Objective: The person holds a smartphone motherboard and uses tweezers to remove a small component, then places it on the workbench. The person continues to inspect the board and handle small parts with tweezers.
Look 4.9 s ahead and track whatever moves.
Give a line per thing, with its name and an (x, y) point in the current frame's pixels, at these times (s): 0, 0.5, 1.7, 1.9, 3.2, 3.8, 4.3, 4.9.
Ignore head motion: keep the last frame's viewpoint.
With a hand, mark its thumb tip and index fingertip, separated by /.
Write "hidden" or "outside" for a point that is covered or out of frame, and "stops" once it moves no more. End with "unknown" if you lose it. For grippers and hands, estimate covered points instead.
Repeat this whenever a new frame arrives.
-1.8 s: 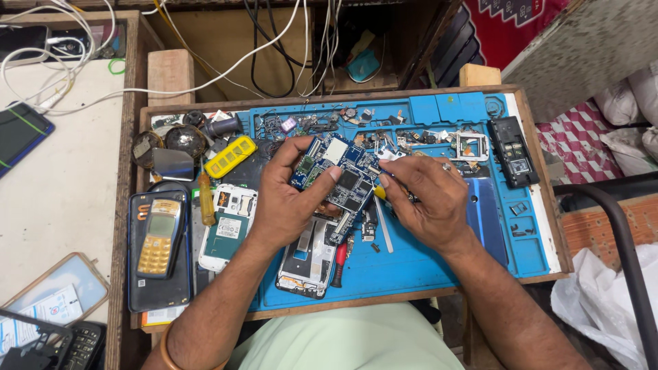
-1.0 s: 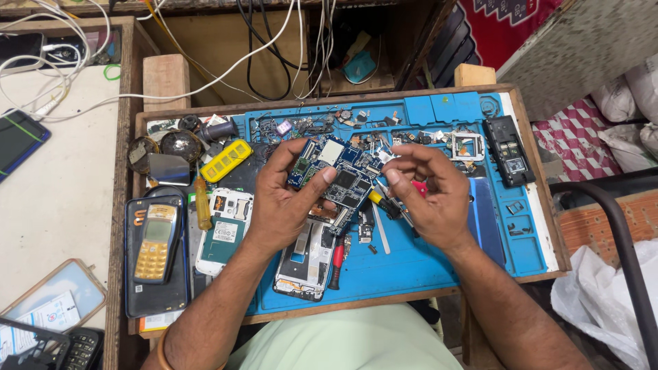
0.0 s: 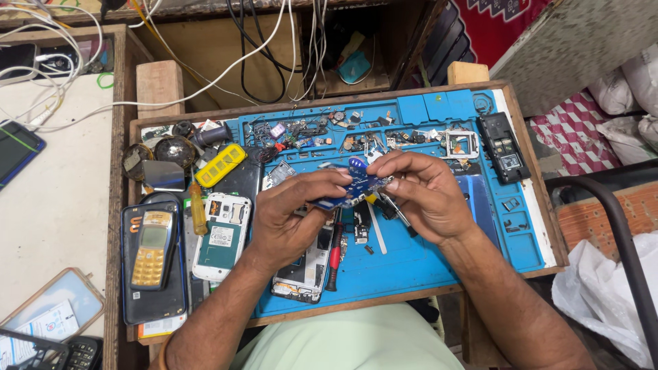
blue motherboard: (347, 187) (342, 178) (283, 117) (256, 106) (256, 117) (297, 198) (306, 180) (348, 201)
yellow screwdriver: (372, 199) (372, 199) (372, 199) (372, 199) (340, 206) (345, 211) stops
black plastic phone part: (362, 224) (362, 224) (362, 224) (362, 224) (353, 225) (379, 202) (378, 188) (387, 173)
left hand: (328, 203)/(338, 189) (330, 184)/(322, 151) (244, 138)/(249, 129) (216, 133)/(222, 124) (209, 132)/(219, 121) (271, 148)/(278, 156) (275, 145)/(284, 136) (323, 181)/(329, 151)
right hand: (390, 187)/(385, 173) (385, 177)/(381, 160) (414, 152)/(413, 130) (406, 157)/(407, 137) (365, 219)/(356, 195) (381, 216)/(371, 194) (383, 195)/(371, 167) (394, 178)/(388, 154)

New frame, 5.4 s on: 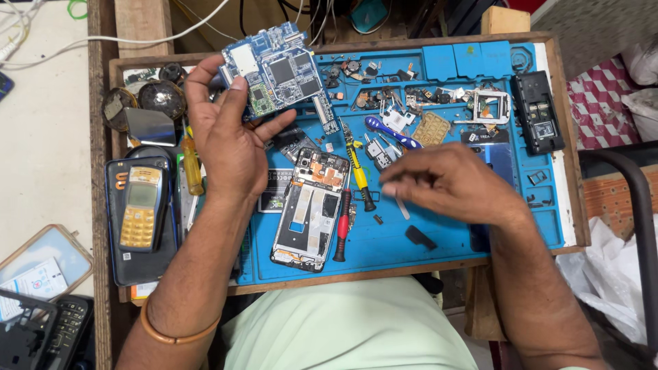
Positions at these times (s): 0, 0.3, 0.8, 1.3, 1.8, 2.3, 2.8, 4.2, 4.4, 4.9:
blue motherboard: (276, 70) (289, 75) (281, 69) (260, 64) (259, 71) (266, 77) (271, 76) (266, 71) (266, 72) (273, 81)
metal tweezers: (400, 203) (400, 203) (400, 203) (400, 203) (400, 203) (400, 203) (400, 203) (400, 203) (383, 173) (415, 181)
yellow screwdriver: (359, 173) (359, 173) (359, 173) (361, 166) (350, 153) (361, 168) stops
left hand: (236, 80)/(220, 56) (260, 86)/(236, 42) (255, 85)/(228, 38) (233, 82)/(197, 42) (234, 84)/(203, 48) (236, 82)/(219, 57) (240, 82)/(219, 49) (245, 76)/(223, 46) (245, 77)/(226, 52) (251, 79)/(232, 45)
right hand: (391, 193)/(388, 184) (389, 165)/(390, 149) (372, 192)/(377, 174) (359, 201)/(362, 187) (332, 203)/(318, 182) (342, 231)/(335, 213) (362, 237)/(364, 213) (383, 189)/(394, 177) (380, 190)/(389, 176) (415, 193)/(399, 170)

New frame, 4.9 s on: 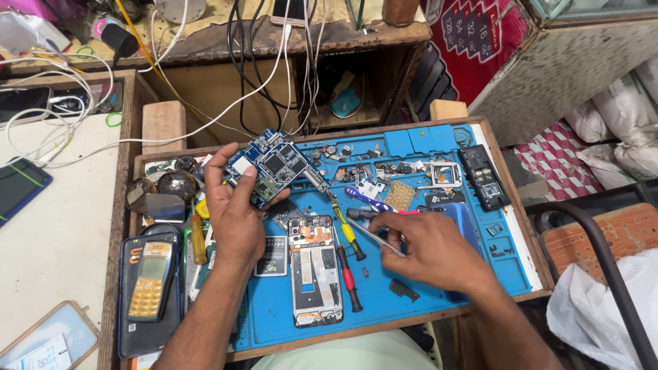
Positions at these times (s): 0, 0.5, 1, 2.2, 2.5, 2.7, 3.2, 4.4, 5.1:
blue motherboard: (267, 168) (279, 175) (284, 178) (284, 180) (285, 181) (282, 181) (283, 180) (281, 181) (287, 178)
metal tweezers: (376, 238) (408, 246) (449, 176) (385, 193) (395, 189) (384, 186) hidden (387, 233) (380, 248)
left hand: (250, 168)/(236, 144) (260, 170)/(256, 146) (271, 172)/(264, 147) (274, 175)/(264, 150) (275, 175)/(265, 151) (274, 175)/(264, 151) (275, 175)/(264, 151) (274, 176)/(263, 151) (279, 173)/(269, 149)
right hand: (390, 250)/(376, 231) (404, 233)/(390, 230) (458, 178)/(449, 177) (377, 201)/(383, 194) (389, 199)/(392, 187) (379, 193)/(382, 180) (372, 187)/(372, 171) (378, 224)/(381, 216) (369, 266)/(372, 252)

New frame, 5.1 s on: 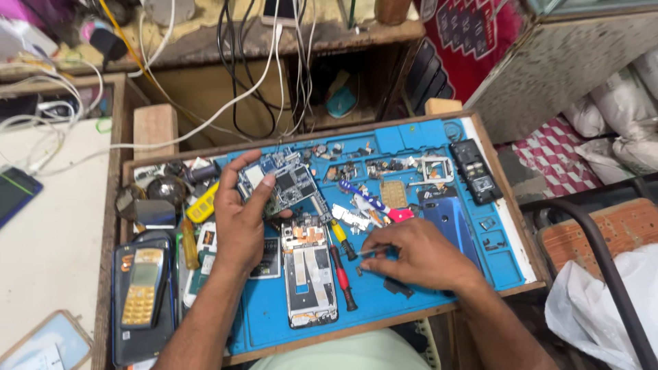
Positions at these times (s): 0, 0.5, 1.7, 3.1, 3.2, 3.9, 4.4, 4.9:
blue motherboard: (280, 182) (275, 182) (327, 209) (335, 206) (334, 206) (277, 213) (278, 216) (299, 232)
metal tweezers: (374, 250) (377, 248) hidden (396, 223) (398, 229) (377, 261) (413, 237) (410, 233)
left hand: (271, 178)/(261, 154) (269, 181)/(256, 156) (311, 210)/(313, 176) (300, 202)/(306, 183) (302, 202)/(307, 175) (237, 200)/(315, 163) (225, 186)/(326, 181) (277, 249)/(336, 189)
right hand: (363, 268)/(367, 254) (373, 266)/(368, 247) (364, 242)/(363, 227) (367, 236)/(370, 225) (365, 241)/(370, 228) (393, 223)/(365, 227) (425, 195)/(387, 232) (404, 205)/(382, 231)

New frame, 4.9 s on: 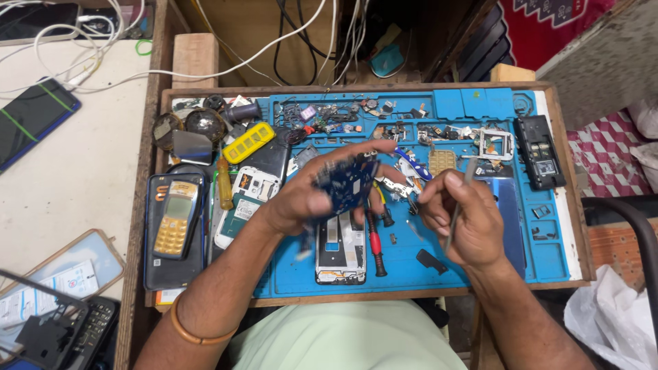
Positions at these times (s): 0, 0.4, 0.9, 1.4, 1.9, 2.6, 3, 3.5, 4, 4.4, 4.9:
blue motherboard: (344, 185) (365, 196) (379, 218) (381, 221) (384, 219) (373, 207) (373, 206) (373, 205) (369, 196) (370, 195) (368, 189)
metal tweezers: (459, 206) (450, 208) (448, 208) (448, 206) (451, 204) (440, 207) stops
left hand: (323, 200)/(387, 145) (375, 248)/(389, 148) (379, 266)/(416, 178) (379, 267)/(416, 182) (378, 267)/(417, 182) (376, 245)/(403, 158) (375, 247)/(403, 159) (375, 245)/(404, 159) (383, 236)/(394, 151) (384, 232)/(392, 148) (387, 231)/(378, 137)
right hand: (458, 175)/(426, 199) (423, 201)/(405, 205) (419, 207)/(411, 211) (417, 210)/(415, 211) (420, 203)/(414, 202) (407, 215)/(402, 214) (404, 216)/(401, 213) (406, 212)/(402, 211) (401, 225)/(397, 220) (405, 218)/(401, 216) (410, 206)/(403, 209)

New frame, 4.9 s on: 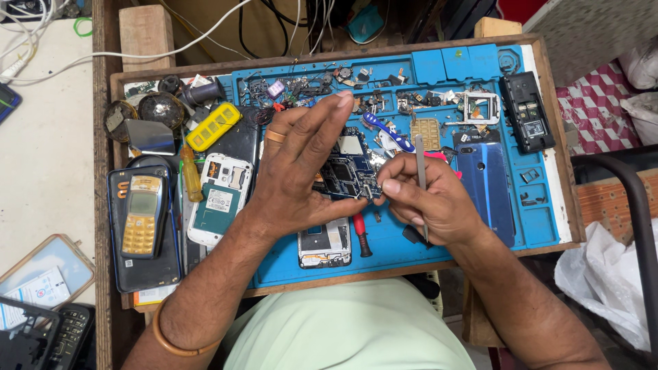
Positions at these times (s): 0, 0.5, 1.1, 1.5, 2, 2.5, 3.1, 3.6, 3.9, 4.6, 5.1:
blue motherboard: (345, 168) (346, 168) (347, 176) (348, 179) (347, 179) (328, 186) (361, 206) (360, 214) (360, 214) (362, 215) (355, 206)
metal tweezers: (422, 180) (423, 180) (426, 181) (426, 184) (421, 184) (448, 183) (455, 242) (446, 247) (436, 243) (442, 238) (479, 227)
left hand: (369, 211)/(349, 110) (371, 213)/(351, 113) (365, 215)/(358, 114) (366, 229)/(361, 114) (363, 227)/(362, 114) (284, 193)/(373, 143) (338, 219)/(397, 181) (359, 232)/(400, 185) (359, 227)/(399, 188) (355, 232)/(399, 195) (333, 207)/(396, 185)
right hand: (392, 182)/(384, 186) (392, 191)/(385, 186) (388, 199)/(385, 196) (388, 203)/(384, 200) (387, 203)/(382, 200) (399, 192)/(395, 185) (380, 210)/(397, 195) (378, 206)/(391, 197) (379, 205)/(390, 196) (379, 208)/(392, 200) (393, 199)/(411, 185)

